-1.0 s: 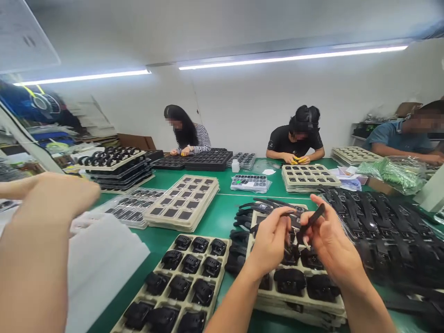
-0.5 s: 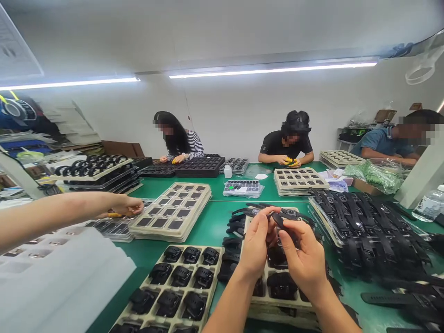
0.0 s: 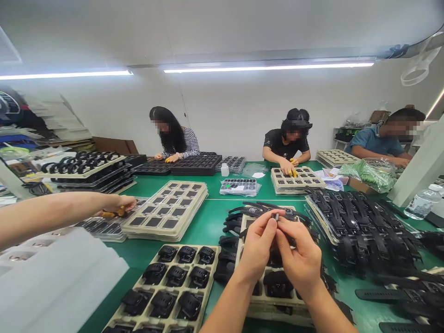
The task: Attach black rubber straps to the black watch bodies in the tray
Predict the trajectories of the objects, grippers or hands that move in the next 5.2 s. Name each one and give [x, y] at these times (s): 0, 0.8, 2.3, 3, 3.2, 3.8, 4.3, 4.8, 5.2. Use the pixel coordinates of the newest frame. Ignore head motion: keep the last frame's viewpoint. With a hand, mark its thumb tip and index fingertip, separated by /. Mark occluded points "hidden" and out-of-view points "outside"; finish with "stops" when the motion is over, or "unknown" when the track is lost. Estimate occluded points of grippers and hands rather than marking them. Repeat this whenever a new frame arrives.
black smartwatch with rubber strap: [276, 227] [287, 264] [291, 255] [296, 231] [286, 225] [277, 231] [295, 230] [294, 227] [295, 233]
left hand: [276, 218]/[284, 214] [300, 236]/[304, 259] [294, 240]/[306, 262] [295, 242]/[304, 235] [286, 233]/[293, 227] [270, 222]/[274, 229] [288, 235]/[285, 216] [291, 230]/[289, 221] [300, 244]/[299, 226]

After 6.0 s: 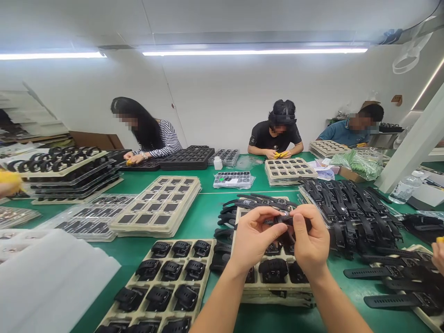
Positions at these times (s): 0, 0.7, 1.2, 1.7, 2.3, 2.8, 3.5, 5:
black smartwatch with rubber strap: [287, 225] [287, 227] [289, 223] [284, 224] [283, 220] [279, 218] [283, 223] [293, 231]
left hand: [289, 226]/[281, 215] [277, 216]/[272, 209] [288, 228]/[285, 214] [283, 226]/[282, 213] [280, 217]/[273, 207] [277, 216]/[271, 204] [282, 225]/[281, 217] [280, 227]/[293, 221]
right hand: [296, 216]/[288, 220] [293, 215]/[287, 216] [301, 215]/[293, 216] [292, 217]/[285, 220] [289, 214]/[283, 208] [284, 215]/[280, 211] [287, 224]/[283, 222] [281, 218]/[284, 219]

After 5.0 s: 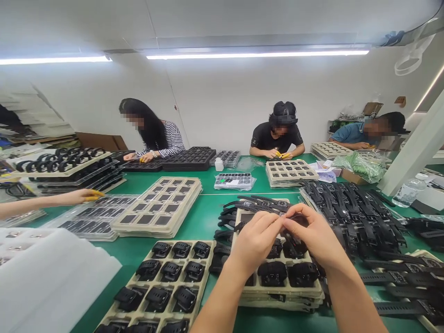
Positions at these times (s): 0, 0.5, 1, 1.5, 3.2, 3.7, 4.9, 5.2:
black smartwatch with rubber strap: [293, 233] [294, 238] [297, 219] [292, 220] [269, 227] stops
black smartwatch with rubber strap: hidden hidden hidden hidden [267, 207] [267, 187] [272, 234] [288, 232]
left hand: [280, 229]/[294, 224] [289, 237]/[293, 233] [281, 226]/[291, 222] [267, 221]/[275, 221] [232, 212]/[238, 211] [236, 205]/[239, 196] [263, 211]/[270, 223] [284, 233]/[279, 250]
right hand: [281, 221]/[285, 221] [284, 224]/[287, 226] [281, 220]/[291, 215] [294, 212]/[295, 213] [271, 214]/[271, 210] [274, 185]/[268, 187] [307, 238]/[289, 241] [296, 215]/[293, 223]

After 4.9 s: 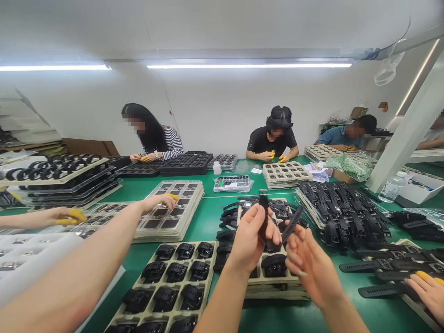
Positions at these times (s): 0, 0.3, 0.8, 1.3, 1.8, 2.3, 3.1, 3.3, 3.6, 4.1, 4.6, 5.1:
black smartwatch with rubber strap: [273, 227] [287, 225] [282, 221] [281, 220] [277, 218] [281, 222] [285, 246] [290, 245] [290, 245] [290, 243] [290, 244] [288, 217]
left hand: [266, 206]/[272, 217] [284, 225]/[280, 240] [285, 224]/[285, 216] [283, 221]/[285, 211] [268, 208]/[276, 205] [285, 219]/[288, 210] [293, 225]/[297, 243] [294, 227]/[303, 245] [291, 227]/[302, 245] [294, 226]/[301, 243] [295, 227]/[302, 246] [285, 224]/[289, 211]
right hand: [303, 229]/[289, 233] [293, 209]/[291, 217] [283, 207]/[285, 207] [285, 206]/[281, 202] [286, 210]/[274, 216] [287, 209]/[278, 212] [296, 201]/[291, 205] [301, 198]/[294, 200] [303, 196]/[295, 198] [303, 196]/[297, 197] [306, 194]/[299, 196] [290, 205]/[284, 208]

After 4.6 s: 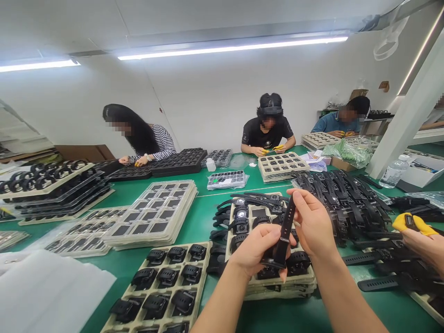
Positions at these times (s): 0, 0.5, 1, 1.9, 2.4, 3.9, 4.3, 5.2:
black smartwatch with rubber strap: [277, 248] [275, 217] [278, 216] [256, 221] [265, 214] [274, 224] stops
left hand: [282, 229]/[292, 249] [273, 225]/[277, 210] [272, 230]/[283, 219] [246, 211]/[246, 201] [262, 222]/[257, 197] [279, 229]/[279, 214] [280, 231]/[280, 218] [276, 231]/[277, 219]
right hand: [294, 191]/[288, 193] [277, 204]/[272, 207] [281, 201]/[278, 204] [255, 232]/[249, 215] [268, 209]/[266, 207] [282, 215]/[269, 203] [285, 219]/[268, 209] [285, 215]/[278, 218]

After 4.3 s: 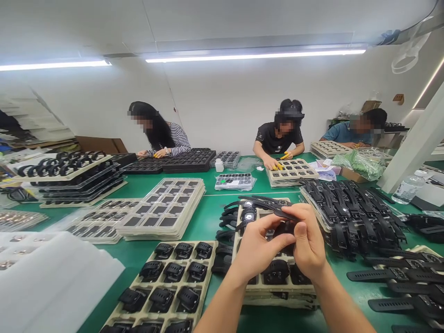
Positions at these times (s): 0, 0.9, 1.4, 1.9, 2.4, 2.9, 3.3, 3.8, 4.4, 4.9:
black smartwatch with rubber strap: [287, 228] [287, 229] [290, 233] [290, 227] [285, 224] [282, 223] [280, 223] [294, 229] stops
left hand: [294, 236]/[294, 222] [289, 235]/[290, 223] [288, 233]/[289, 221] [287, 226]/[282, 217] [281, 221]/[279, 213] [282, 223]/[279, 213] [279, 220]/[277, 210] [281, 225]/[287, 219] [279, 226]/[292, 219] [284, 226]/[296, 220]
right hand: [301, 224]/[283, 212] [300, 220]/[292, 222] [309, 221]/[300, 228] [306, 217]/[297, 219] [290, 217]/[281, 213] [286, 217]/[281, 210] [282, 217]/[276, 209] [287, 217]/[283, 219] [281, 223]/[279, 217] [284, 222]/[281, 216]

